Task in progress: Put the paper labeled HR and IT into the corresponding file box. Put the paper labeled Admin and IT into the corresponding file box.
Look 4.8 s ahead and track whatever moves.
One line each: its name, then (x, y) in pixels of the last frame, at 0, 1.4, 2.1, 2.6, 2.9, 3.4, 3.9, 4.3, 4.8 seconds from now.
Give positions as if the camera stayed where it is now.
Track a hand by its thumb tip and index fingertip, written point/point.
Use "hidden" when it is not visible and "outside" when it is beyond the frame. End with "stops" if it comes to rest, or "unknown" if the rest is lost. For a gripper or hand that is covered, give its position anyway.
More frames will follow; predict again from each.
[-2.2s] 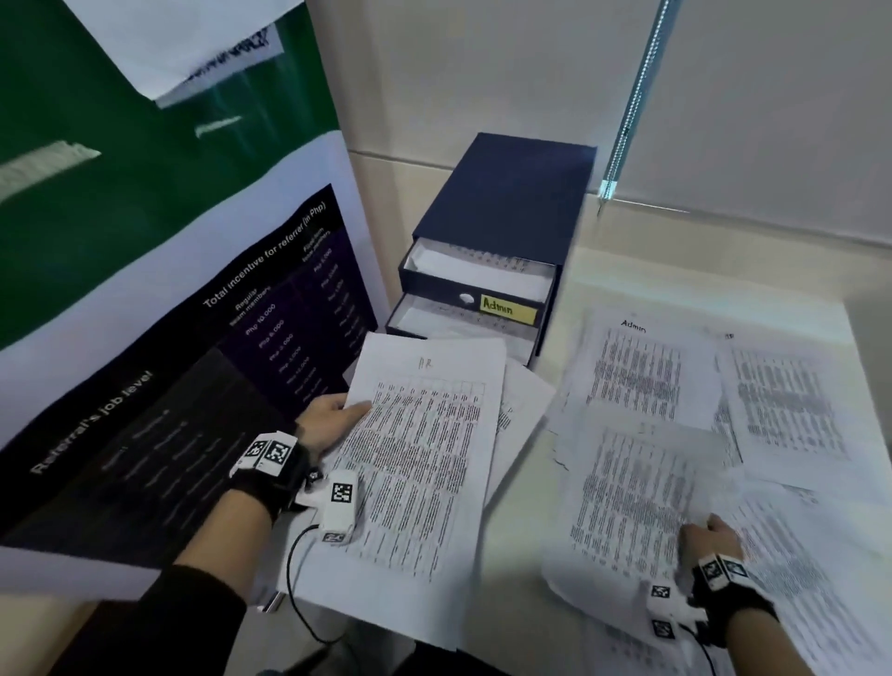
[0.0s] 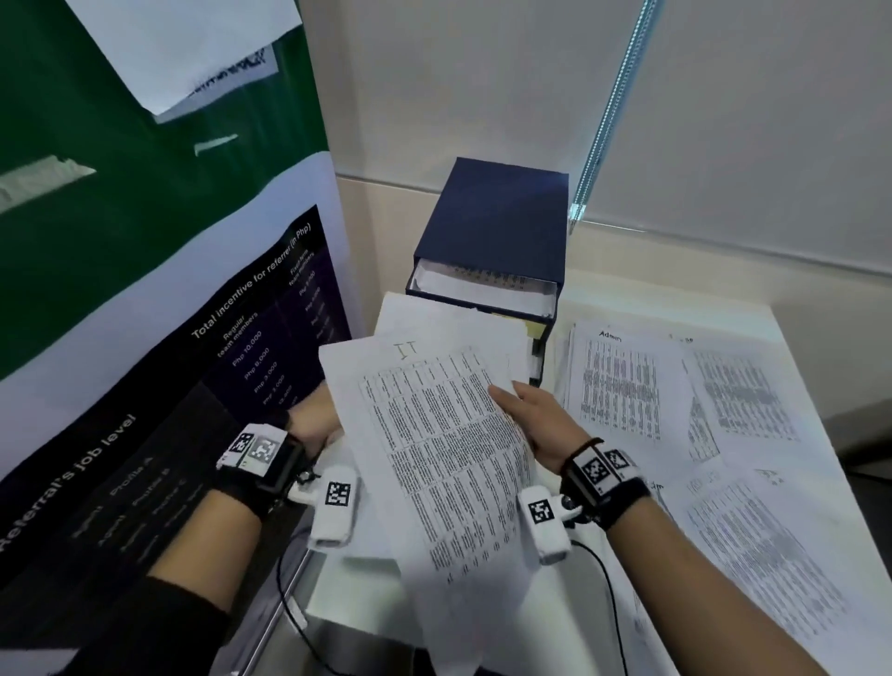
printed paper labeled HR: (453, 323) (476, 364) (477, 350) (471, 347) (478, 348) (469, 349) stops
printed paper labeled IT: (443, 467) (457, 586) (439, 556) (429, 501) (424, 495) (435, 476) (440, 459) (450, 464) (442, 454)
printed sheet labeled Admin: (644, 613) (644, 613) (644, 613) (644, 613) (644, 613) (644, 613) (644, 613) (644, 613) (702, 570)
printed paper labeled Task List: (760, 557) (760, 557) (760, 557) (760, 557) (760, 557) (760, 557) (760, 557) (760, 557) (739, 547)
left hand: (360, 398)/(372, 383) (428, 343)/(412, 352) (418, 350)/(414, 341) (415, 350)/(397, 341) (445, 353)/(444, 342) (398, 454)/(370, 474) (396, 463)/(389, 465) (445, 457)/(432, 471) (643, 515)/(611, 495)
right hand: (492, 387)/(478, 397) (503, 560)/(493, 561) (481, 525)/(485, 536) (489, 469)/(485, 490) (457, 528)/(472, 529) (498, 464)/(514, 470) (485, 486)/(479, 494) (601, 512)/(595, 510) (783, 536)/(811, 525)

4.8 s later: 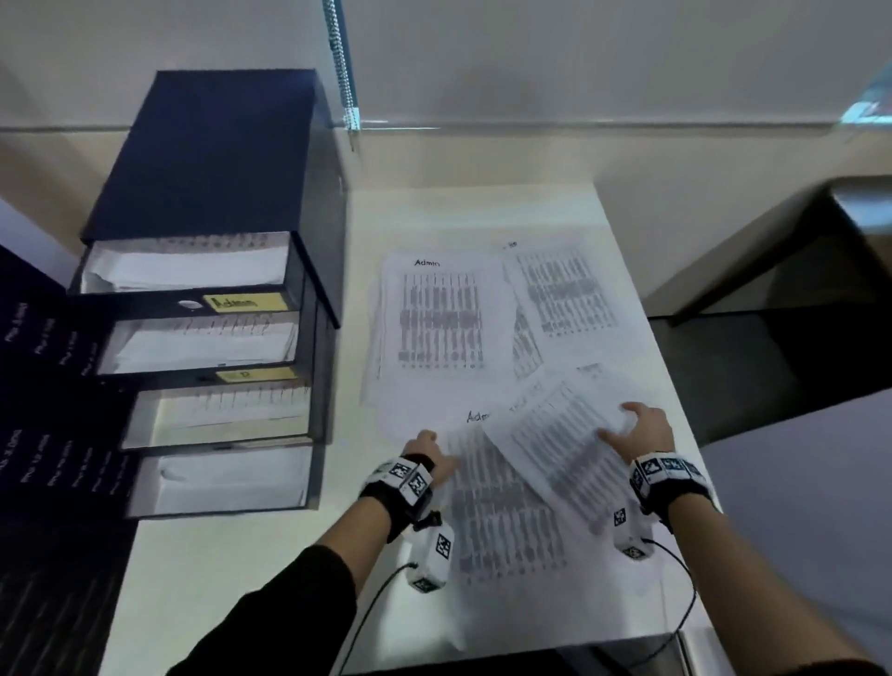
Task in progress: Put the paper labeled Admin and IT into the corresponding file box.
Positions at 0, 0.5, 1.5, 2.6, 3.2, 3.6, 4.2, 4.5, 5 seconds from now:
printed sheet labeled Admin: (499, 513) (530, 490) (464, 337) (476, 269) (475, 268) (476, 257) (480, 264) (482, 268) hidden
stack of papers labeled Admin: (440, 321) (440, 321) (440, 321) (462, 274) (462, 272) (466, 269) (470, 290) (471, 272) (480, 276)
printed paper labeled Task List: (569, 449) (577, 455) (554, 394) (474, 376) (473, 376) (473, 372) (478, 374) stops
left hand: (461, 459)/(436, 445) (451, 445)/(416, 435) (398, 291)/(392, 296) (412, 306)/(414, 292) (426, 312)/(413, 301) (430, 318)/(433, 300) (437, 332)/(430, 315) (423, 334)/(410, 330) (440, 328)/(453, 281)
right hand: (597, 431)/(623, 410) (595, 430)/(618, 402) (582, 388)/(583, 388) (499, 379)/(505, 363) (499, 377)/(506, 360) (499, 373)/(507, 356) (501, 366)/(511, 362) (502, 371)/(514, 363) (500, 375)/(511, 368)

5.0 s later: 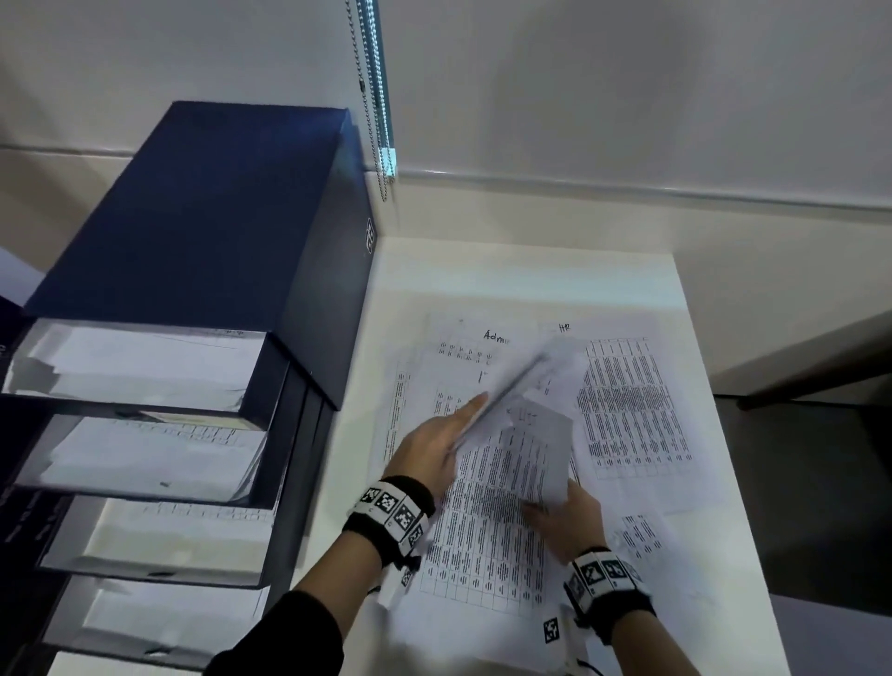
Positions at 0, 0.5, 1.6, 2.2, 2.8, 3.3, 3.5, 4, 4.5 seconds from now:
printed sheet labeled Admin: hidden hidden hidden (518, 393) (506, 414) (495, 432) (496, 455) (494, 447) (414, 552)
stack of papers labeled Admin: (513, 386) (526, 394) (504, 378) (518, 369) (550, 407) (490, 399) (503, 419) stops
printed paper labeled Task List: (491, 516) (490, 526) (491, 515) (491, 512) (502, 526) (519, 568) (500, 586) (507, 579) (507, 572)
left hand: (453, 446)/(476, 392) (467, 453)/(484, 421) (437, 443)/(456, 422) (461, 435)/(445, 400) (487, 436)/(497, 423) (434, 483)/(410, 455) (429, 502)/(392, 450) (427, 500)/(438, 442) (441, 447)/(437, 376)
right hand: (523, 508)/(538, 497) (523, 508)/(539, 498) (521, 506)/(538, 492) (523, 508)/(537, 498) (529, 508)/(545, 508) (550, 576)/(562, 572) (539, 580)/(557, 568) (537, 554)/(554, 513) (537, 554)/(547, 524)

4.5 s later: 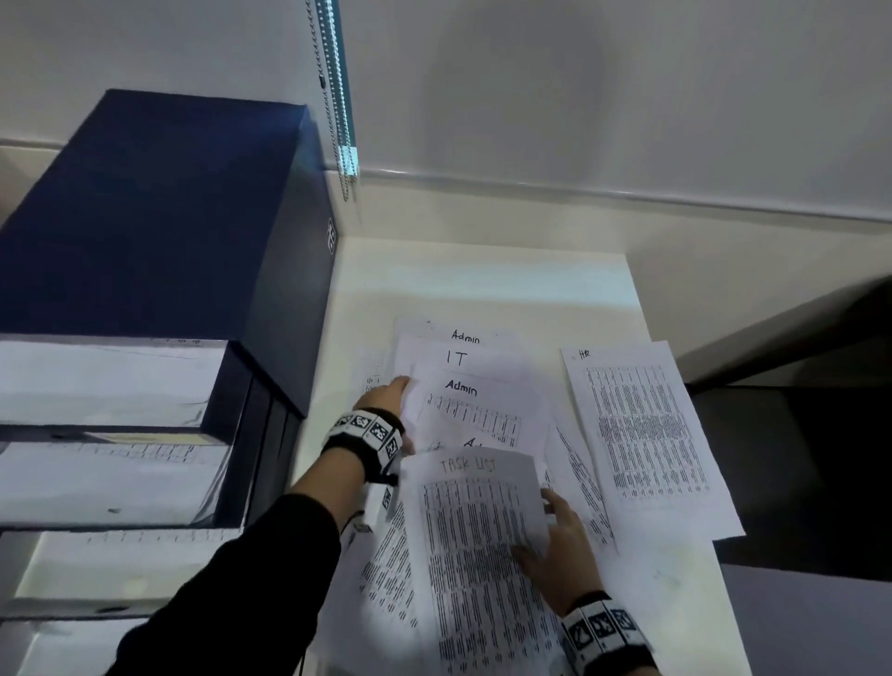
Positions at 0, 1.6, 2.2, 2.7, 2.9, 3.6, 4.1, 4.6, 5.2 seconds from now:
printed sheet labeled Admin: (390, 557) (428, 543) (473, 486) (481, 562) (471, 567) (496, 564) (517, 529) (453, 487) (19, 545)
stack of papers labeled Admin: (471, 414) (436, 408) (528, 342) (504, 516) (483, 530) (510, 533) (521, 505) (453, 487) (19, 545)
printed paper labeled Task List: (484, 569) (529, 590) outside stops
left hand: (413, 449)/(407, 378) (406, 526)/(360, 514) (336, 539)/(325, 481) (370, 565)/(379, 509) (408, 585)/(406, 555) (457, 557)/(458, 517) (459, 585)/(450, 550) (289, 575)/(279, 467) outside
right hand: (512, 548)/(520, 518) (566, 595)/(591, 575) (535, 561)/(577, 463) (548, 660)/(559, 618) (540, 623)/(548, 627) (572, 609)/(581, 583) (561, 593)/(582, 564) (563, 576)/(563, 544) (55, 639)/(80, 558)

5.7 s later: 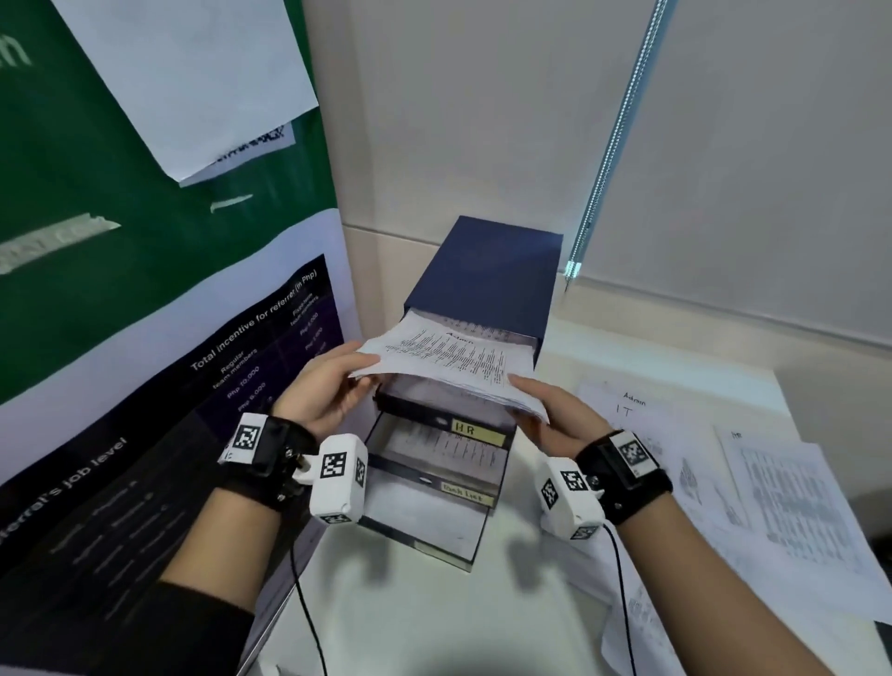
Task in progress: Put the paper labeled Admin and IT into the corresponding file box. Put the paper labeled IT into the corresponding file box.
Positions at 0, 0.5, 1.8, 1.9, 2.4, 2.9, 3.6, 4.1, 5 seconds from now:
printed sheet labeled Admin: (449, 355) (460, 337) (459, 349) stops
stack of papers labeled Admin: (449, 355) (460, 337) (459, 349) stops
printed paper labeled Task List: (648, 613) (648, 613) (680, 587) (689, 599) (681, 588) (632, 499) (632, 520) (640, 537) (625, 509)
printed paper labeled HR: (794, 509) (794, 509) (794, 509) (794, 509) (794, 509) (793, 508) (811, 489) (763, 567) (782, 555)
stack of papers labeled IT: (648, 435) (648, 435) (648, 435) (648, 435) (648, 435) (648, 435) (672, 440) (652, 436) (646, 428)
left hand: (376, 362)/(384, 349) (432, 332)/(411, 305) (600, 412)/(602, 413) (612, 472)/(614, 462) (657, 540)/(629, 527) (608, 468)/(579, 464) (604, 479)/(606, 470) (603, 493)/(617, 472) (605, 477)/(573, 436)
right hand: (511, 380)/(494, 381) (514, 352)/(525, 345) (682, 571)/(694, 572) (720, 616)/(770, 627) (720, 585)/(745, 580) (818, 547)/(874, 545) (832, 529)/(842, 535) (787, 611)/(808, 636) (650, 506)/(685, 498)

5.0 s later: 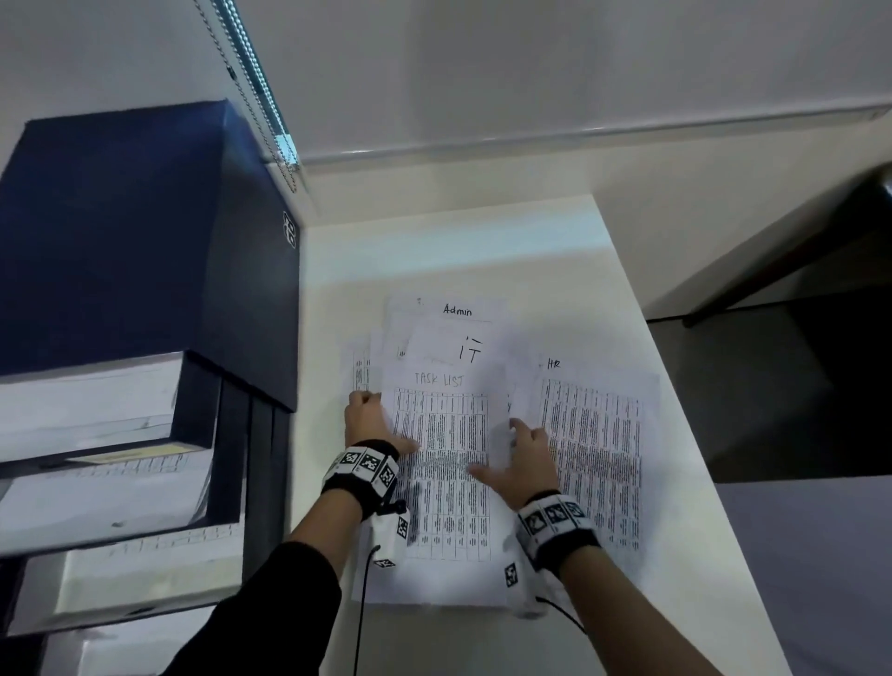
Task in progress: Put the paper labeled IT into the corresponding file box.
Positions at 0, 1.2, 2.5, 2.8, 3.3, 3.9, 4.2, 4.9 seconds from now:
printed paper labeled Task List: (443, 477) (481, 500) (477, 490) (478, 487) (479, 489) (483, 492) (480, 495) (504, 469)
stack of papers labeled IT: (453, 351) (484, 370) (475, 361) (477, 359) (480, 361) (464, 374) (430, 367) (375, 411)
left hand: (416, 441)/(371, 399) (492, 427)/(477, 385) (409, 393)/(406, 363) (414, 376)/(415, 337) (460, 386)/(467, 355) (450, 405)/(429, 352) (420, 426)/(370, 442) (341, 443)/(347, 437)
right hand: (465, 468)/(509, 424) (522, 477)/(533, 455) (524, 477)/(532, 460) (524, 479)/(531, 462) (524, 475)/(532, 468) (524, 475)/(530, 469) (526, 471)/(529, 470) (548, 476)/(555, 485)

